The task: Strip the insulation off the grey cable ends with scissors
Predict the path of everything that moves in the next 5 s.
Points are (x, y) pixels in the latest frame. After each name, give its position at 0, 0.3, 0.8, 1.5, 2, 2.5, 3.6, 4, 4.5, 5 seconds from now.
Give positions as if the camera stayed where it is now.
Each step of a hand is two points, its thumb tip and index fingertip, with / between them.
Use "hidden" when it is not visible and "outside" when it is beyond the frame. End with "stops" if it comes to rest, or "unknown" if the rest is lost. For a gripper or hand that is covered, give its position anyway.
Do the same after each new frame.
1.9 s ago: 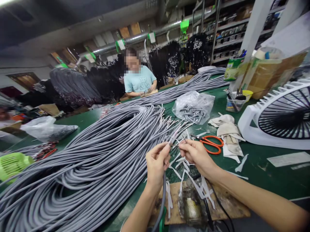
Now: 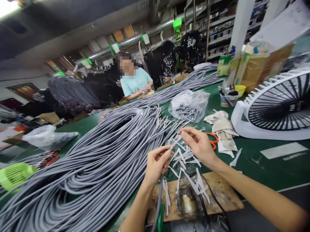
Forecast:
grey cable: (160, 187) (160, 192) (161, 189) (161, 182) (158, 197) (160, 195) (170, 150) (161, 201) (160, 210) (160, 212)
thin metal blade tool: (190, 135) (188, 138) (187, 139) (187, 137) (189, 136) (190, 140) (190, 143) (185, 143) (182, 145) (181, 145)
left hand: (170, 151)/(172, 147) (172, 149)/(171, 146) (163, 144)/(165, 152) (142, 144)/(143, 146) (173, 155)/(163, 144) (177, 152)/(175, 151) (174, 149)/(176, 143) (174, 156)/(179, 155) (171, 160)/(177, 154) (170, 160)/(176, 153)
right hand: (181, 132)/(178, 136) (178, 136)/(175, 139) (176, 138)/(173, 140) (178, 137)/(177, 141) (181, 135)/(185, 142) (181, 139)/(181, 141) (181, 141)/(177, 143) (178, 143)/(183, 154) (173, 145)/(184, 155) (172, 145)/(186, 156)

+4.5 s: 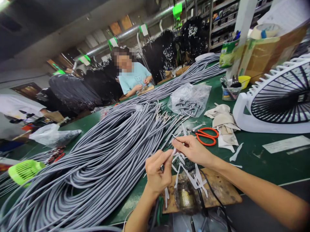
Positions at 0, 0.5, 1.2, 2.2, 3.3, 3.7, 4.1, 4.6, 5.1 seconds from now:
grey cable: (157, 205) (157, 207) (159, 166) (162, 159) (159, 199) (157, 204) (156, 201) stops
thin metal blade tool: (180, 141) (179, 142) (182, 143) (181, 144) (186, 144) (182, 142) stops
left hand: (170, 156)/(176, 150) (169, 156)/(174, 150) (165, 154)/(169, 144) (168, 151)/(168, 146) (173, 150)/(177, 149) (179, 159)/(183, 162) (182, 160)/(186, 166) (184, 164)/(184, 175) (175, 154)/(180, 157)
right hand: (171, 142)/(183, 152) (170, 142)/(185, 152) (178, 144)/(178, 145) (177, 146)/(177, 150) (177, 145)/(178, 143) (179, 149)/(188, 156) (177, 150)/(184, 156) (178, 145)/(187, 152) (179, 142)/(184, 147)

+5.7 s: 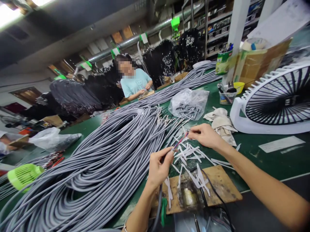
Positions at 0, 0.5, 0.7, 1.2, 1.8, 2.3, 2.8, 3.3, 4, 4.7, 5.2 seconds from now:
orange-handled scissors: (200, 137) (197, 139) (195, 130) (184, 154) (186, 145) (185, 144) (186, 144) (187, 146) (183, 155) (188, 145) (194, 143)
grey cable: (160, 193) (157, 185) (157, 183) (156, 184) (161, 192) (162, 195) (165, 178) (159, 184) (156, 195) (148, 205) outside
left hand: (174, 153)/(178, 151) (165, 148)/(167, 142) (164, 151)/(164, 144) (163, 155)/(164, 166) (172, 149)/(170, 138) (174, 146)/(176, 142) (168, 145)/(170, 147) (169, 153)/(171, 148) (165, 158)/(168, 163) (160, 162)/(159, 164) outside/(159, 231)
right hand: (185, 135)/(193, 142) (203, 138)/(203, 137) (195, 133)/(197, 134) (176, 157)/(182, 154) (176, 148)/(182, 145) (179, 146)/(181, 144) (176, 145)/(182, 144) (178, 147)/(184, 145) (179, 155)/(183, 155) (183, 143)/(190, 146) unknown

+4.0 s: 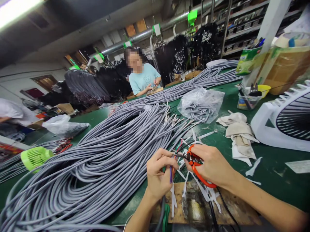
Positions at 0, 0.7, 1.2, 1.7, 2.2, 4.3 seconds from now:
orange-handled scissors: (195, 163) (201, 149) (206, 146) (211, 144) (216, 142) (216, 142)
grey cable: (163, 206) (153, 218) outside outside hidden hidden
grey cable: hidden hidden hidden hidden (124, 210) (137, 203)
left hand: (174, 163)/(178, 170) (169, 168)/(167, 169) outside outside (129, 205)/(131, 194) (190, 157)/(194, 150)
right hand: (188, 160)/(194, 161) (194, 147)/(201, 151) unknown

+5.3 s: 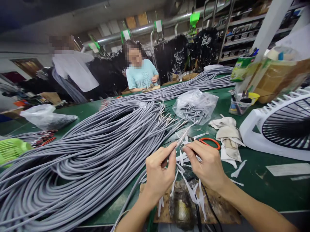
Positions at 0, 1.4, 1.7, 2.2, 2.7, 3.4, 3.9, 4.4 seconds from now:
grey cable: (136, 186) (133, 179) (134, 186) (127, 183) (131, 180) (130, 180) (132, 179) (128, 181)
left hand: (174, 153)/(179, 142) (175, 156)/(179, 149) (178, 158)/(180, 152) (171, 154)/(174, 148) (172, 156)/(176, 149) (170, 152)/(173, 145) (172, 155)/(176, 148) (169, 151)/(171, 145)
right hand: (186, 149)/(184, 153) (183, 150)/(182, 154) (185, 156)/(183, 157) (186, 154)/(185, 154) stops

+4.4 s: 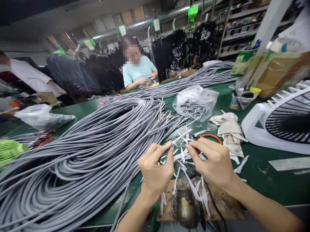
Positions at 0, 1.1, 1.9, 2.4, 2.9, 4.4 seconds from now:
grey cable: (130, 180) (135, 180) (134, 189) (138, 193) (140, 187) (162, 147)
thin metal blade tool: hidden hidden (187, 161) (192, 147) (191, 148) (185, 144)
left hand: (171, 148)/(174, 142) (176, 152)/(179, 147) (176, 149)/(179, 145) (174, 144)/(176, 139) (179, 150)/(181, 144) (173, 144)/(177, 141)
right hand: (190, 150)/(188, 151) (188, 151)/(185, 153) (183, 161)/(179, 162) (186, 145)/(184, 145) (186, 145)/(184, 146) (183, 147)/(180, 146)

